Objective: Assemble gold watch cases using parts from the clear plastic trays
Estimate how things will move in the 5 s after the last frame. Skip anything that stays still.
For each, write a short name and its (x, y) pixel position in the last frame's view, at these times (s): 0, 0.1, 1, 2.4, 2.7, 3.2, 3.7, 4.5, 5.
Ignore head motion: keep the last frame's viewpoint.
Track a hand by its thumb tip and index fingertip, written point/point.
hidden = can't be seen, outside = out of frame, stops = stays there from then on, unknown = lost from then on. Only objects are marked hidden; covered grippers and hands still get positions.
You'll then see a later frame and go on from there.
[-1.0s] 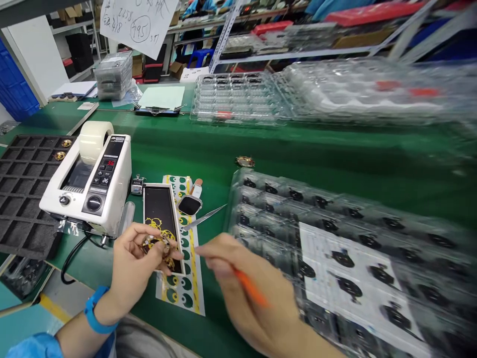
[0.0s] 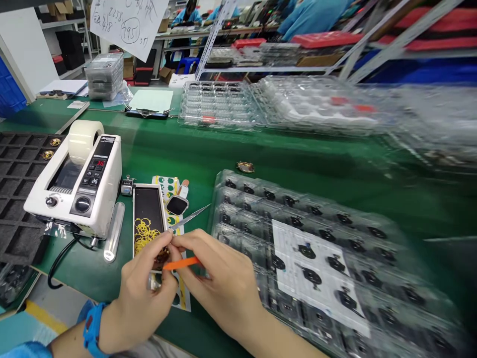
orange plastic spudger: (186, 263) (186, 263) (303, 253) (212, 234) (210, 235) (210, 234) (194, 249) (177, 247) (200, 288)
gold watch case: (160, 261) (160, 266) (134, 239) (161, 245) (167, 245) (168, 246) (164, 243) (155, 250) (151, 255)
round black watch component with flex cable: (277, 263) (277, 263) hidden (164, 243) (168, 242) (170, 243) hidden hidden hidden
left hand: (160, 266)/(174, 234) (163, 265)/(174, 234) (138, 244)/(129, 222) (157, 253)/(157, 218) (164, 257)/(162, 222) (166, 257)/(166, 223) (170, 249)/(164, 230) (163, 251)/(165, 253) (164, 250)/(162, 247)
right hand: (176, 244)/(170, 248) (174, 247)/(172, 260) (308, 247)/(281, 249) (169, 236)/(176, 253) (171, 234)/(175, 253) (175, 235)/(179, 254) (171, 236)/(170, 248) (169, 240)/(172, 253) (172, 257)/(157, 254)

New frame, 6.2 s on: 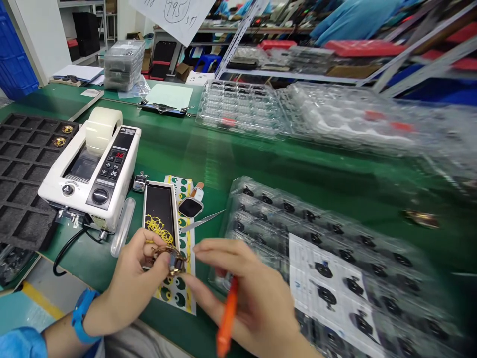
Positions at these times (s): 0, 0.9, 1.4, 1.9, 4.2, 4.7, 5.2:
orange plastic spudger: (230, 310) (221, 279) (219, 268) (217, 257) hidden (184, 206) (357, 307)
gold watch case: (167, 261) (170, 257) (174, 256) (178, 255) hidden (214, 166) (214, 166)
gold watch case: hidden hidden hidden hidden (40, 186) (53, 179) (158, 235)
left hand: (172, 253)/(164, 251) (158, 248)/(176, 242) (64, 230)/(95, 233) (98, 236)/(106, 255) (30, 180)/(42, 183) (57, 166)/(54, 169) (162, 233)/(160, 213)
right hand: (191, 260)/(191, 257) (175, 248)/(198, 284) unknown

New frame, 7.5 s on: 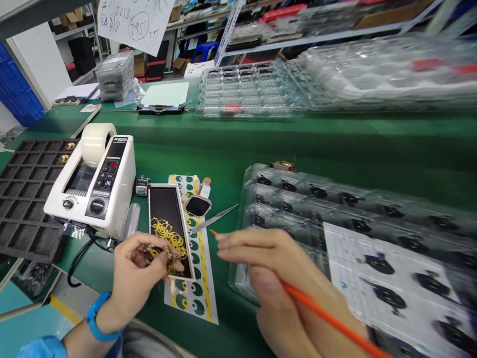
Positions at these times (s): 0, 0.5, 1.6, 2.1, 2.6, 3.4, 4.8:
orange plastic spudger: (298, 295) (206, 285) hidden hidden (347, 173) (229, 251) (236, 252)
gold watch case: (163, 256) (176, 259) (132, 241) (152, 249) (159, 249) (174, 235) (182, 258)
left hand: (175, 248)/(165, 247) (182, 268)/(188, 237) (137, 248)/(134, 227) (154, 255)/(153, 233) (165, 256)/(156, 235) (189, 247)/(189, 264) (186, 273)/(186, 233)
right hand: (250, 264)/(211, 260) (197, 255)/(185, 250) unknown

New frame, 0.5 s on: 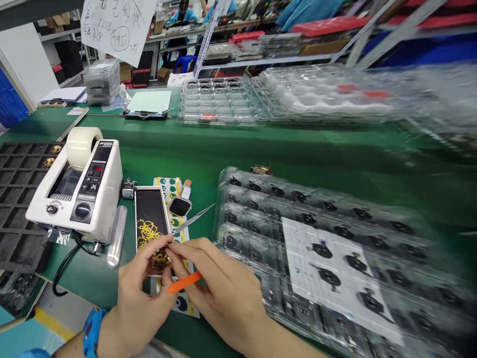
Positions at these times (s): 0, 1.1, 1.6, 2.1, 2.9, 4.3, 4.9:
orange plastic spudger: (186, 281) hidden hidden (297, 176) (204, 248) (211, 248) (207, 258)
gold watch case: (160, 259) (118, 244) (138, 251) (144, 251) (157, 236) (165, 258) (168, 258)
left hand: (165, 267)/(170, 237) (123, 251)/(120, 230) (140, 257)/(139, 235) (150, 257)/(142, 237) (170, 246)/(171, 263) (169, 272)/(168, 233) (176, 274)/(175, 235)

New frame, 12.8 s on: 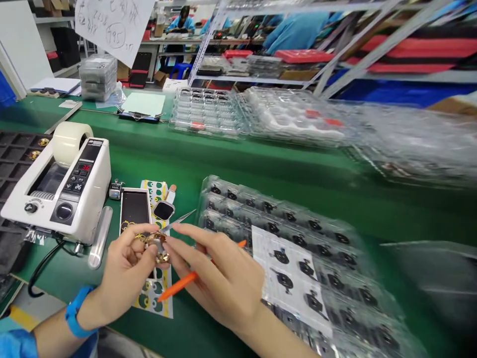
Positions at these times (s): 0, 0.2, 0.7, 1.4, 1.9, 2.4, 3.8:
orange plastic spudger: (198, 273) (191, 269) (190, 268) (189, 272) (198, 268) (195, 265) (185, 266)
gold watch case: (157, 248) (155, 247) (155, 247) (153, 248) (154, 254) (152, 252) (150, 256)
left hand: (165, 244)/(161, 232) (161, 246)/(165, 236) (157, 248)/(166, 238) (158, 250)/(160, 240) (168, 254)/(155, 250) (172, 257)/(157, 251) (53, 256)/(56, 270)
right hand: (173, 244)/(164, 242) (172, 246)/(165, 242) (172, 250)/(163, 245) (170, 252)/(165, 248) (168, 247)/(168, 259) (165, 245)/(184, 272) (159, 270)/(157, 271)

